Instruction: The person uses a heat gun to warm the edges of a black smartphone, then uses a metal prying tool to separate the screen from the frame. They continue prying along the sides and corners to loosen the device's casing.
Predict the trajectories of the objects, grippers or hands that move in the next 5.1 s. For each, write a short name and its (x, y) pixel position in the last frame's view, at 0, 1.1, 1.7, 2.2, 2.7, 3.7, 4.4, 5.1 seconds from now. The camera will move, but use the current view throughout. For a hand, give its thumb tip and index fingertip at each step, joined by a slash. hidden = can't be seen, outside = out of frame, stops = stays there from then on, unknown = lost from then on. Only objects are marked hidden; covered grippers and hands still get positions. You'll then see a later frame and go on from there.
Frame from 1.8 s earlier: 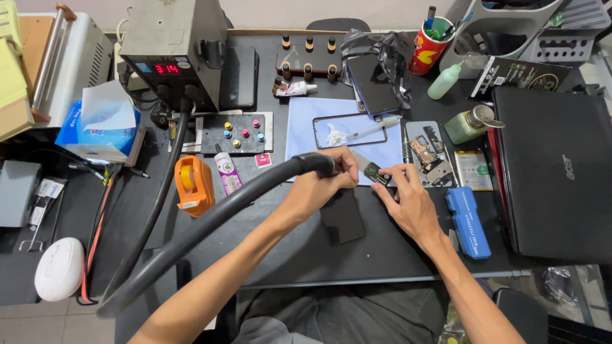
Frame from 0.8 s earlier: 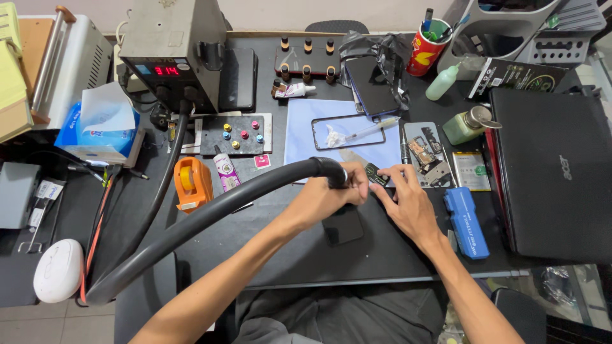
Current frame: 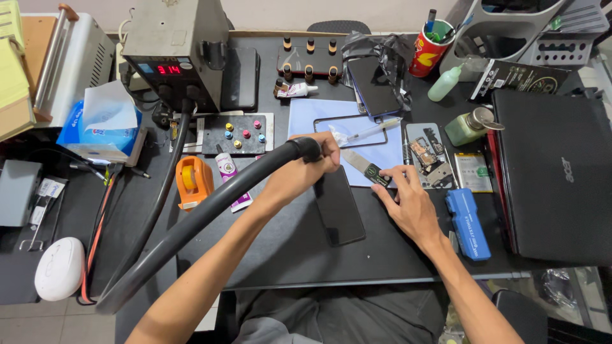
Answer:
black heat gun wand with hose: (312, 151) (332, 171) (311, 161) (300, 116) outside (216, 43) (217, 53) (217, 53)
left hand: (333, 162)/(333, 164) (358, 190)/(357, 188) (337, 164)/(337, 165) (314, 147)/(325, 129) (281, 122)/(265, 80) (365, 263)/(347, 250) (332, 173)/(319, 168) (335, 182)/(327, 168)
right hand: (375, 189)/(383, 175) (374, 188)/(383, 174) (373, 190)/(382, 175) (357, 196)/(329, 199) (290, 41)/(290, 70) (208, 105)/(219, 122) (337, 172)/(341, 159) (361, 203)/(357, 196)

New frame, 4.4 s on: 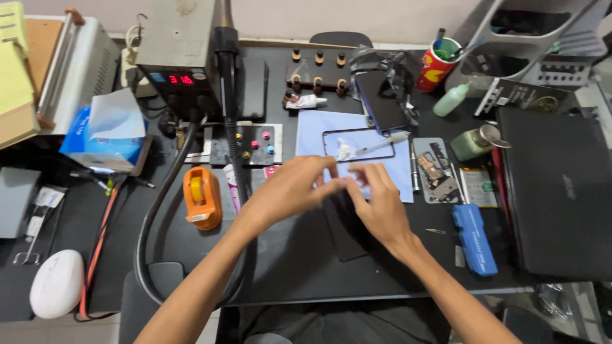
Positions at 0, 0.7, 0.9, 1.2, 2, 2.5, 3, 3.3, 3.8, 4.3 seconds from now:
black smartphone: (344, 224) (350, 220) (345, 227) (346, 229) (352, 214) (343, 219) (341, 223) (341, 223) (341, 221) (338, 219)
metal prying tool with black handle: (376, 178) (376, 178) (376, 178) (376, 178) (376, 178) (379, 183) (399, 197) (384, 201) (413, 233) (384, 238)
left hand: (345, 184)/(331, 178) (343, 192)/(335, 178) (345, 193)/(337, 183) (350, 196)/(341, 186) (368, 221)/(350, 193) (360, 232)/(352, 207) (359, 234)/(348, 209) (354, 231)/(348, 209) (349, 229)/(351, 208) (348, 226)/(346, 204)
right hand: (348, 183)/(352, 171) (369, 214)/(364, 206) (365, 217)/(360, 208) (361, 217)/(357, 210) (377, 224)/(379, 197) (386, 199)/(397, 182) (408, 202)/(413, 194) (381, 213)/(382, 203) (389, 214)/(393, 207) (373, 229)/(383, 222)

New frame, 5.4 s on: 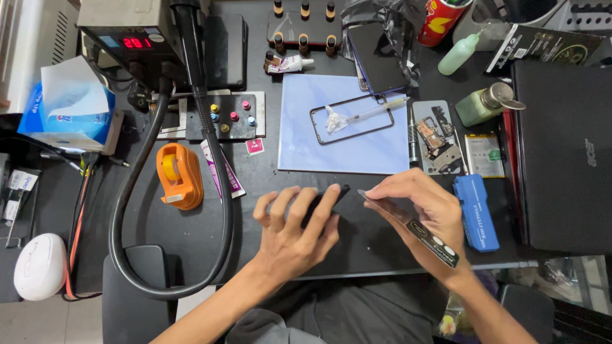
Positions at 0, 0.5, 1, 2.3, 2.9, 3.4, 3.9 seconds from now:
black smartphone: (320, 204) (320, 191) (317, 195) (306, 198) (304, 199) (308, 200) (310, 202)
metal prying tool with black handle: (411, 227) (387, 234) (366, 233) (368, 235) (367, 235) (364, 235) (361, 235)
left hand: (333, 216)/(335, 191) (317, 203)/(312, 173) (318, 204)/(317, 180) (322, 207)/(327, 178) (322, 208)/(326, 180) (321, 211)/(329, 180) (327, 211)/(329, 178)
right hand: (372, 208)/(372, 192) (367, 203)/(369, 192) (355, 215)/(350, 194) (360, 219)/(348, 195) (358, 219)/(348, 197) (358, 216)/(347, 195) (358, 213)/(345, 195)

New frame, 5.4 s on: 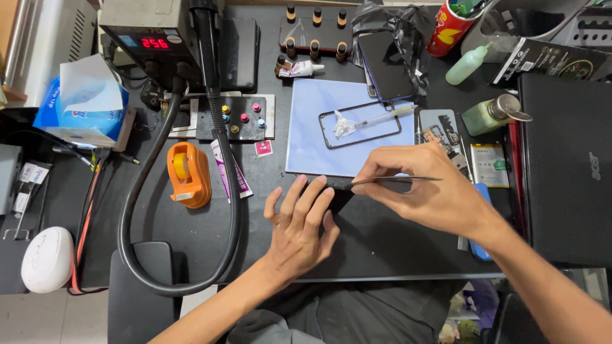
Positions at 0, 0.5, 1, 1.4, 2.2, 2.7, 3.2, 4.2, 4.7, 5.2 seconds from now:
black smartphone: (330, 197) (328, 200) (326, 200) (322, 201) (331, 206) (331, 209) (333, 210) (322, 206) (319, 195) (320, 193)
metal prying tool with black handle: (394, 179) (396, 188) (393, 187) (388, 187) (417, 238) (378, 259) (380, 257) (404, 211) (411, 204) (403, 203)
left hand: (328, 213)/(328, 191) (326, 217)/(337, 196) (329, 219)/(340, 199) (330, 211)/(334, 198) (353, 202)/(341, 192) (347, 212)/(338, 198) (345, 215)/(340, 198) (337, 202)/(339, 184) (320, 163)/(326, 171) (319, 162)/(337, 168)
right hand: (360, 192)/(362, 182) (360, 200)/(366, 192) (359, 202)/(363, 192) (357, 203)/(364, 194) (380, 211)/(388, 202) (357, 224)/(360, 215) (359, 233)/(360, 214) (367, 198)/(373, 184) (375, 193)/(379, 182) (368, 195)/(371, 183)

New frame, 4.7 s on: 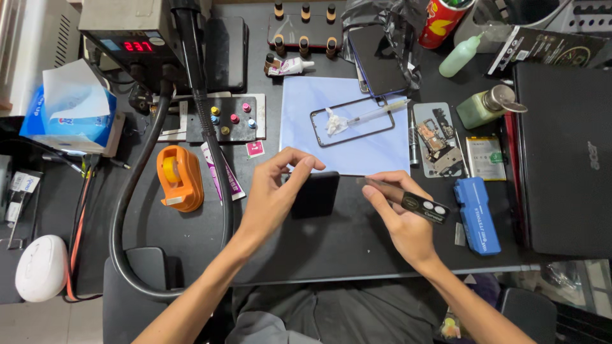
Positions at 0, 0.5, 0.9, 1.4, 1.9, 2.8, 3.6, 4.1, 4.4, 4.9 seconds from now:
black smartphone: (313, 194) (313, 192) (306, 208) (306, 209) (307, 210) (305, 211) (305, 209) (308, 207) (301, 210) (302, 220)
metal prying tool with black handle: (407, 201) (398, 199) (367, 213) (365, 210) (362, 214) (358, 220) (360, 223) (365, 224) (365, 220) (369, 218)
left hand: (312, 162)/(319, 169) (312, 161)/(330, 166) (274, 160)/(303, 174) (279, 165)/(309, 179) (281, 169)/(310, 182) (280, 165)/(311, 182) (278, 160)/(309, 178) (282, 163)/(314, 183) (271, 161)/(305, 186) (269, 160)/(298, 197)
right hand: (370, 191)/(374, 179) (363, 192)/(366, 180) (332, 196)/(339, 188) (329, 195)/(335, 186) (328, 196)/(335, 188) (326, 197)/(334, 196) (332, 203)/(337, 201) (336, 206)/(339, 194) (331, 211)/(332, 202) (330, 224)/(332, 215)

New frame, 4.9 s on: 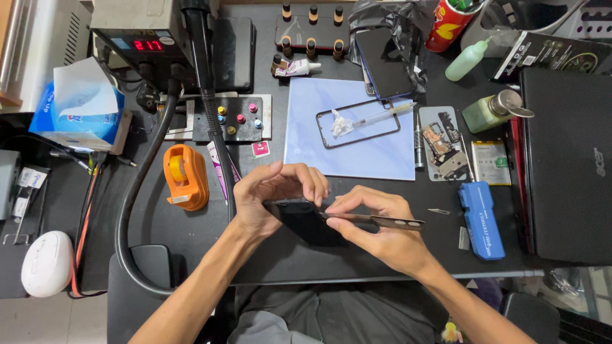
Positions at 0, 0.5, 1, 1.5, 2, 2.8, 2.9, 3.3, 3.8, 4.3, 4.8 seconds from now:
black smartphone: (307, 222) (307, 230) (308, 226) (313, 223) (315, 224) (312, 228) (311, 226) (317, 226) (320, 229) (316, 236) (315, 242)
metal prying tool with black handle: (373, 221) (374, 225) (374, 220) (367, 218) (366, 214) (366, 209) (368, 205) (362, 204) (361, 203) (358, 228) (365, 238)
left hand: (274, 161)/(303, 199) (275, 164)/(299, 207) (278, 163)/(303, 200) (286, 159)/(305, 190) (288, 161)/(309, 195) (286, 157)/(309, 199) (284, 157)/(308, 197) (290, 158)/(311, 194) (289, 158)/(311, 193) (284, 162)/(303, 208) (279, 159)/(303, 226)
right hand: (334, 226)/(336, 217) (333, 236)/(334, 227) (332, 224)/(337, 219) (330, 214)/(334, 208) (328, 214)/(333, 204) (336, 224)/(337, 207) (339, 215)/(342, 204) (337, 211)/(338, 200) (334, 207)/(335, 199) (328, 227)/(330, 218) (328, 247)/(327, 237)

